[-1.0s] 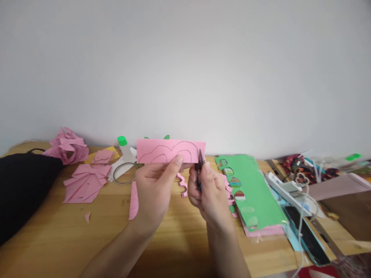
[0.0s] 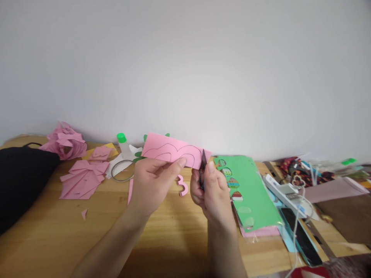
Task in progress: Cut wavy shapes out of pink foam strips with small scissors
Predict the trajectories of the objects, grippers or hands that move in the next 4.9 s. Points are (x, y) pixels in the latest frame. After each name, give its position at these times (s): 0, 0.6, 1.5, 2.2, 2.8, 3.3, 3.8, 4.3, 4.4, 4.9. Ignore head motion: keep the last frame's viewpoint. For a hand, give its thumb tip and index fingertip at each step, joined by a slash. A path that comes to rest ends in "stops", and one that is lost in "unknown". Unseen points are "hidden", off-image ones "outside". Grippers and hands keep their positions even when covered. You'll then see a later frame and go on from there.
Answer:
right hand: (206, 160)/(197, 183) (207, 161)/(198, 185) (205, 163)/(197, 186) (204, 165)/(198, 188) (205, 164)/(198, 186) (203, 165)/(198, 187) stops

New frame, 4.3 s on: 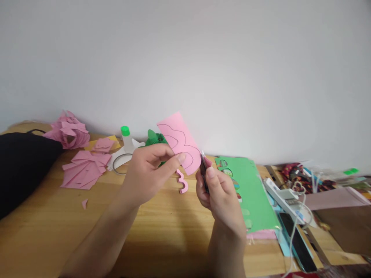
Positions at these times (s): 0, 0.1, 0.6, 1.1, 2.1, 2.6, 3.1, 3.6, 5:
pink foam strip with drawn wavy lines: (180, 142) (179, 142) (183, 145) (183, 145) (185, 148) (187, 147) (189, 147) (192, 150) (194, 154)

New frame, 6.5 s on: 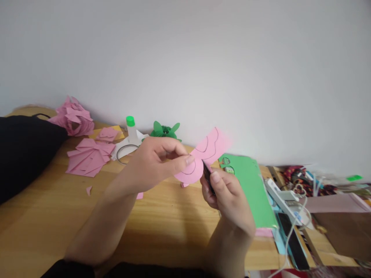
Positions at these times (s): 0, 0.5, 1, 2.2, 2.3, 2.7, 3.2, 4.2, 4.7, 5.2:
pink foam strip with drawn wavy lines: (202, 155) (202, 156) (202, 154) (203, 156) (201, 148) (205, 152) (213, 163) (215, 159) stops
small dark scissors: (208, 173) (207, 174) (207, 171) (272, 172) (272, 182) (220, 182) (215, 175) stops
left hand: (193, 159)/(188, 171) (191, 160)/(187, 172) (195, 156)/(190, 170) (204, 155)/(195, 157) (204, 149)/(192, 153) (208, 151)/(194, 158) (213, 167)/(204, 175) (208, 161)/(209, 175) (210, 161)/(210, 176) (209, 161)/(207, 177)
right hand: (210, 171)/(208, 194) (210, 171)/(207, 194) (209, 169)/(208, 193) (261, 169)/(239, 165) (287, 183)/(238, 177) (223, 166)/(206, 189) (212, 164)/(203, 189) (213, 161)/(204, 181) (213, 161)/(207, 185) (211, 164)/(206, 184)

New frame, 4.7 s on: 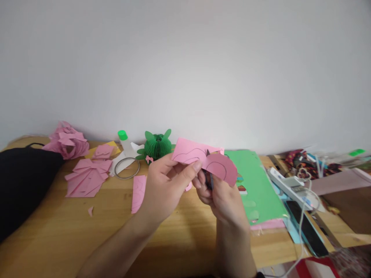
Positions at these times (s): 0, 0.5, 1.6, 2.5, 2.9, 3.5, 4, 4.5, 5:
pink foam strip with drawn wavy lines: (204, 160) (204, 160) (200, 168) (198, 170) (200, 173) (199, 172) (199, 172) (197, 174) (195, 174)
small dark scissors: (208, 175) (209, 175) (206, 164) (205, 164) (207, 165) (206, 164) (205, 165) (204, 167) (203, 169)
left hand: (199, 163)/(201, 177) (199, 163)/(199, 179) (195, 168)/(198, 180) (190, 160)/(189, 184) (191, 163)/(187, 186) (192, 162)/(188, 185) (190, 163)/(188, 187) (191, 164)/(189, 187) (189, 162)/(189, 179)
right hand: (203, 162)/(202, 186) (202, 164)/(202, 186) (200, 181)/(207, 194) (201, 171)/(205, 193) (210, 165)/(203, 191) (206, 165)/(211, 195) (206, 166)/(204, 194) (207, 167)/(199, 193) (206, 166)/(199, 192)

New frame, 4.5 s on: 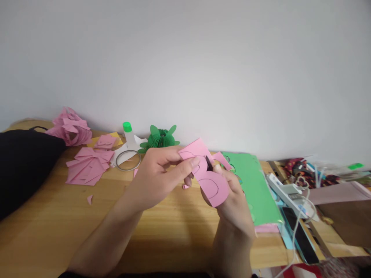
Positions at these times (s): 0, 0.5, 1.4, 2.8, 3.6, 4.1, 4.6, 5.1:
pink foam strip with drawn wavy lines: (203, 171) (202, 171) (196, 172) (188, 176) (189, 176) (192, 179) (195, 179) (202, 182)
small dark scissors: (210, 165) (209, 167) (207, 173) (204, 173) (204, 173) (205, 174) (206, 172) (207, 168)
left hand: (198, 161)/(195, 184) (196, 159)/(194, 176) (196, 158)/(195, 172) (192, 153)/(172, 175) (194, 154)/(175, 177) (196, 156)/(182, 177) (196, 155)/(188, 179) (196, 159)/(184, 183)
right hand: (213, 165)/(202, 190) (212, 164)/(202, 190) (211, 166)/(207, 194) (206, 166)/(205, 193) (205, 166)/(205, 193) (207, 165)/(204, 191) stops

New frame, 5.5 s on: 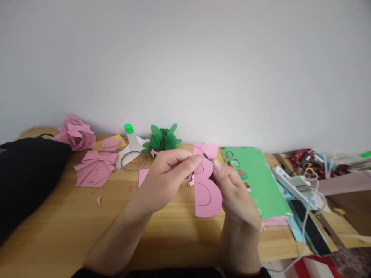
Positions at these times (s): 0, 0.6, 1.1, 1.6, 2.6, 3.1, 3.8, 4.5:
pink foam strip with drawn wavy lines: (205, 180) (204, 180) (208, 180) (213, 180) (211, 179) (206, 183) (205, 185) (201, 193)
small dark scissors: (210, 164) (211, 168) (212, 164) (211, 157) (211, 159) (212, 167) (211, 168) (210, 171)
left hand: (199, 156)/(189, 179) (198, 157)/(187, 180) (201, 155)/(192, 181) (205, 156)/(193, 183) (204, 156)/(195, 181) (202, 156)/(190, 179) (201, 158)/(189, 181) (200, 164)/(188, 185)
right hand: (211, 160)/(211, 192) (211, 161)/(211, 191) (212, 159)/(212, 189) (215, 159)/(197, 185) (213, 160)/(196, 185) (212, 161)/(211, 187) (213, 162)/(213, 191) (214, 165)/(215, 194)

